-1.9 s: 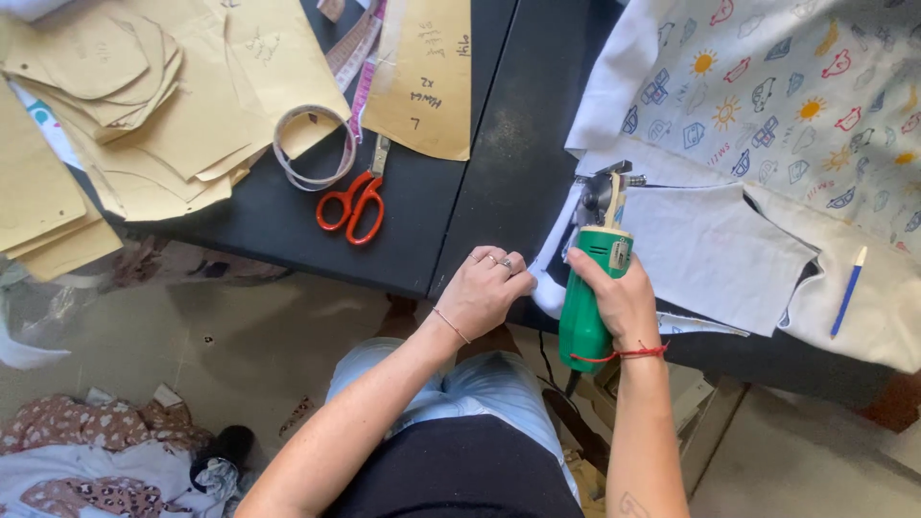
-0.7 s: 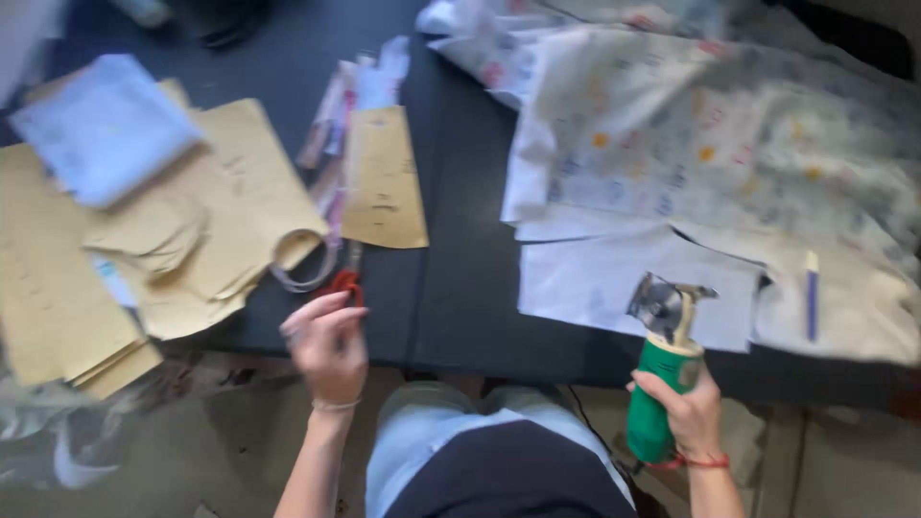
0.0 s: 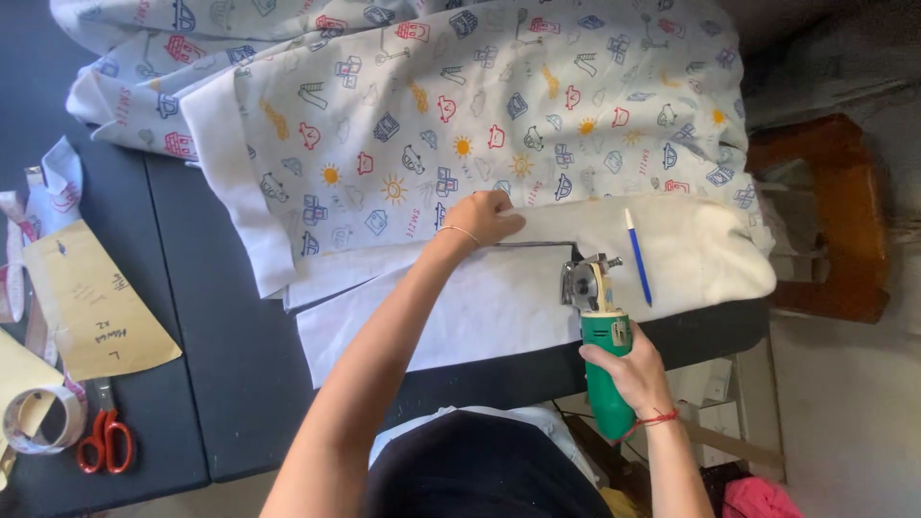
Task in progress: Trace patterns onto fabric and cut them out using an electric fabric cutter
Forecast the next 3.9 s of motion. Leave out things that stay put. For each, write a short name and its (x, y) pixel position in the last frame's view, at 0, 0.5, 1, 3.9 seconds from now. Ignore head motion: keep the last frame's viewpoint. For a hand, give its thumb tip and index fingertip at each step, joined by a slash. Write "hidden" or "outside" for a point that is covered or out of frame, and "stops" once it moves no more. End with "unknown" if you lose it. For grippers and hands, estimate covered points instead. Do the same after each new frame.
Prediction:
green electric fabric cutter: (604, 347) (619, 282) (610, 247) hidden
large printed white fabric: (482, 137) (494, 126) outside outside
white cut trouser-shaped fabric piece: (475, 305) (475, 305) (475, 305) (358, 307)
long printed fabric offcut: (389, 266) (402, 261) (296, 353) hidden
left hand: (520, 225)/(510, 219) (516, 237)/(507, 219) (293, 410)/(277, 406) outside
right hand: (574, 352)/(602, 334) (590, 289)/(617, 271) (584, 283)/(638, 257) (308, 345)/(319, 324)

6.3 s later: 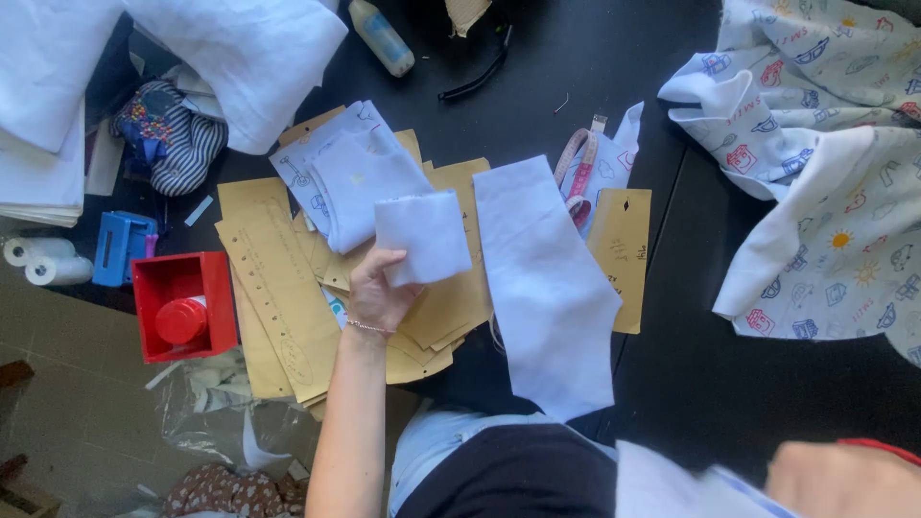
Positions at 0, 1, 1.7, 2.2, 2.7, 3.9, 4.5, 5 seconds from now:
green electric fabric cutter: hidden hidden hidden hidden hidden outside outside (830, 460)
large printed white fabric: (820, 180) (820, 180) (820, 180) (820, 180) (820, 180) (820, 180) outside outside
white cut trouser-shaped fabric piece: hidden (567, 261) (559, 273) (563, 334) (540, 219) (266, 77) hidden hidden
small folded white fabric piece: (423, 237) (411, 226) (393, 228) (550, 277) hidden hidden hidden hidden
left hand: (405, 249)/(405, 215) (397, 234)/(375, 229) (386, 241)/(368, 218) (570, 358)/(569, 289) (531, 309)/(567, 276) (279, 84)/(253, 67) (822, 325)/(866, 297) (763, 390)/(790, 378)

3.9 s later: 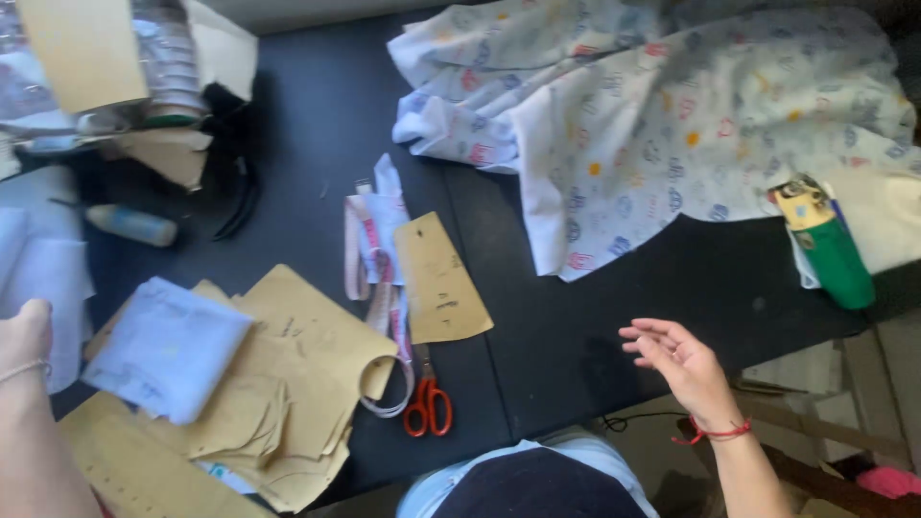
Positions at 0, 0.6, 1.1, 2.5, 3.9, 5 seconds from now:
green electric fabric cutter: (823, 242) (825, 207) (662, 339) (505, 357) stops
blue and white pen: (838, 213) (838, 213) (838, 213) (838, 213) hidden (786, 108)
large printed white fabric: (676, 129) (785, 96) (669, 157) (680, 120) (822, 190) (684, 177)
left hand: (53, 302)/(24, 300) (612, 234)/(623, 197) (557, 323)/(563, 303) (564, 236)/(547, 219) (667, 362)/(674, 384) (549, 202)/(529, 194)
right hand: (644, 339)/(635, 325) (799, 245)/(831, 223) (675, 356)/(664, 319) (816, 207)/(814, 194) outside (806, 88)/(807, 83)

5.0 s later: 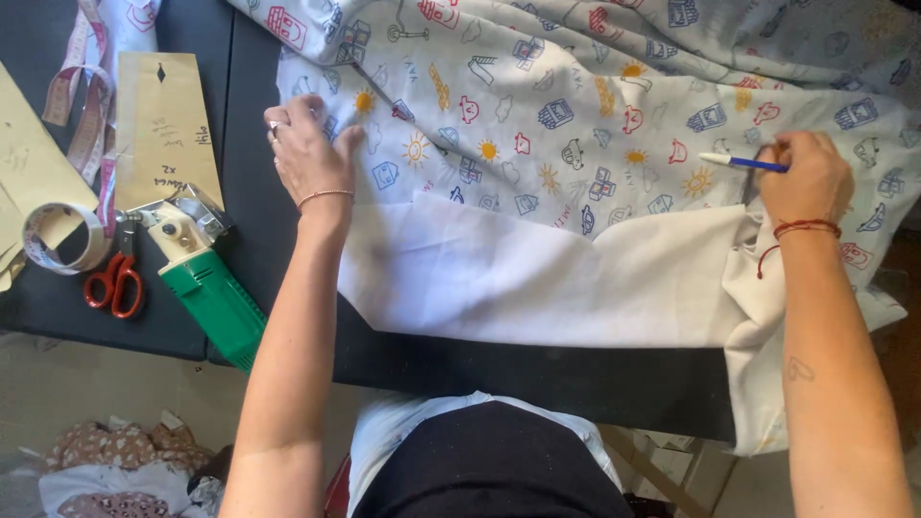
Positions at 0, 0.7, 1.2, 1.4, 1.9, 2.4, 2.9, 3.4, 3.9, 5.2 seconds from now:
blue and white pen: (744, 163) (780, 238) (756, 185) (691, 279) (617, 299) (591, 297) (274, 358) outside outside outside
large printed white fabric: (590, 187) (572, 181) (579, 164) (562, 165) (369, 133) stops
stack of tan paper patterns: (22, 180) (22, 180) (22, 180) (22, 180) (22, 180) (22, 180) (22, 180) (22, 180) outside outside
left hand: (357, 132)/(316, 107) (363, 275)/(334, 266) (340, 241)/(325, 232) (334, 264)/(309, 287) (359, 262)/(379, 239) (401, 274)/(336, 233) outside outside outside outside
right hand: (772, 148)/(778, 142) (764, 239)/(787, 230) (735, 206)/(784, 170) (700, 257)/(680, 249) (609, 262)/(616, 234) (578, 279)/(613, 240) (237, 329)/(251, 288) outside outside outside

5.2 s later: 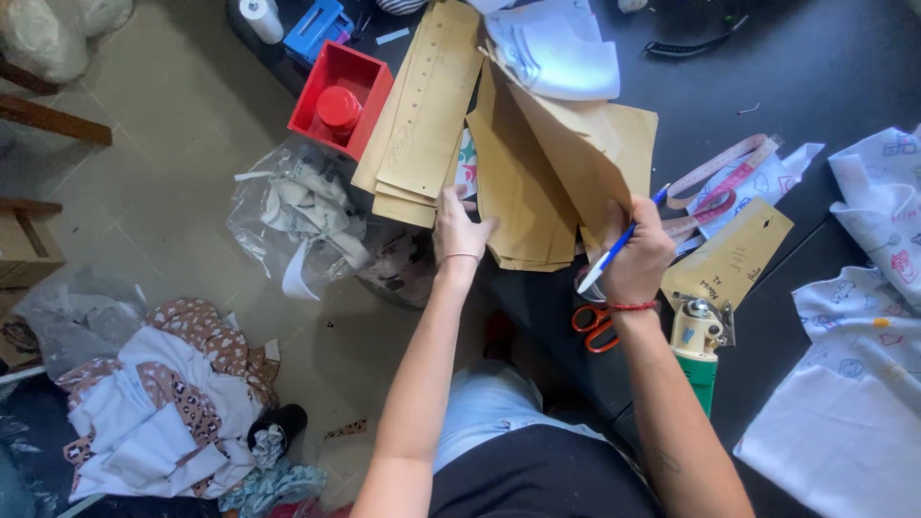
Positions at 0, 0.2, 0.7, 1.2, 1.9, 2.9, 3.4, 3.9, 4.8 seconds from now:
blue and white pen: (622, 240) (602, 253) (591, 252) (586, 258) (704, 369) outside outside outside outside
tan trouser-leg paper pattern: (507, 201) (524, 210) (517, 146) (475, 206) (562, 314) outside (896, 490) (893, 489) (907, 494)
stack of tan paper patterns: (576, 158) (578, 167) (594, 152) (583, 165) (571, 187) stops
folded bundle of white printed fabric: (554, 50) (554, 56) (585, 49) (579, 57) (579, 73) stops
left hand: (495, 220)/(465, 190) (503, 192)/(504, 185) (560, 188)/(557, 173) (432, 246)/(424, 224) (509, 307)/(496, 281) (879, 484)/(877, 450) (820, 453)/(816, 425) (817, 463)/(805, 433) (801, 468)/(789, 468)
right hand: (615, 198)/(614, 200) (596, 212)/(594, 216) (544, 245)/(588, 207) (581, 229)/(579, 232) (695, 334)/(641, 296) outside outside outside outside

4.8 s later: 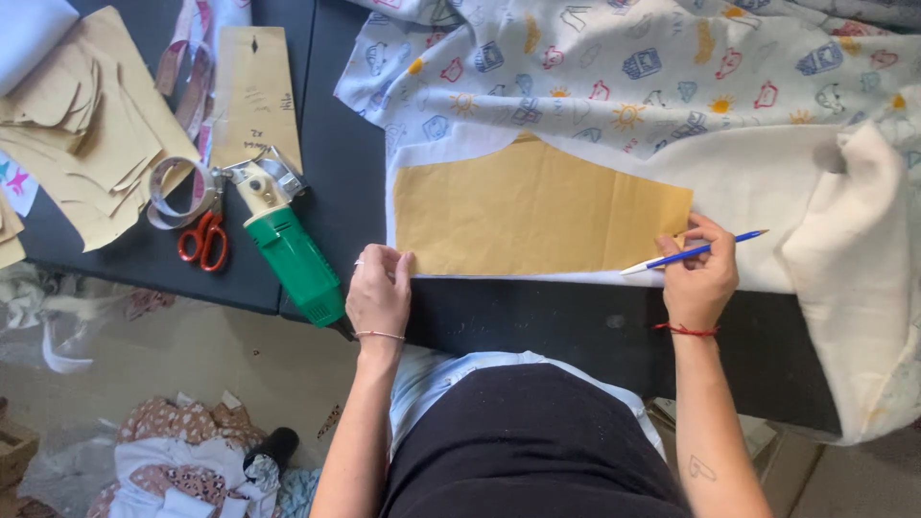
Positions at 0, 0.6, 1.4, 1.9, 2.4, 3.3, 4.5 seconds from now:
blue and white pen: (694, 252) (704, 254) (590, 241) (590, 240) (656, 237) (400, 191) (579, 116)
left hand: (411, 255)/(394, 263) (422, 259)/(406, 264) (531, 148)/(511, 134) (522, 138)/(525, 140) (536, 237)/(522, 186) (500, 267)/(478, 238) (492, 237)/(477, 182)
right hand: (663, 232)/(690, 238) (680, 233)/(701, 241) (560, 223)/(574, 220) (561, 223)/(574, 218) (633, 222)/(668, 188) (384, 219)/(382, 212) (545, 117)/(551, 117)

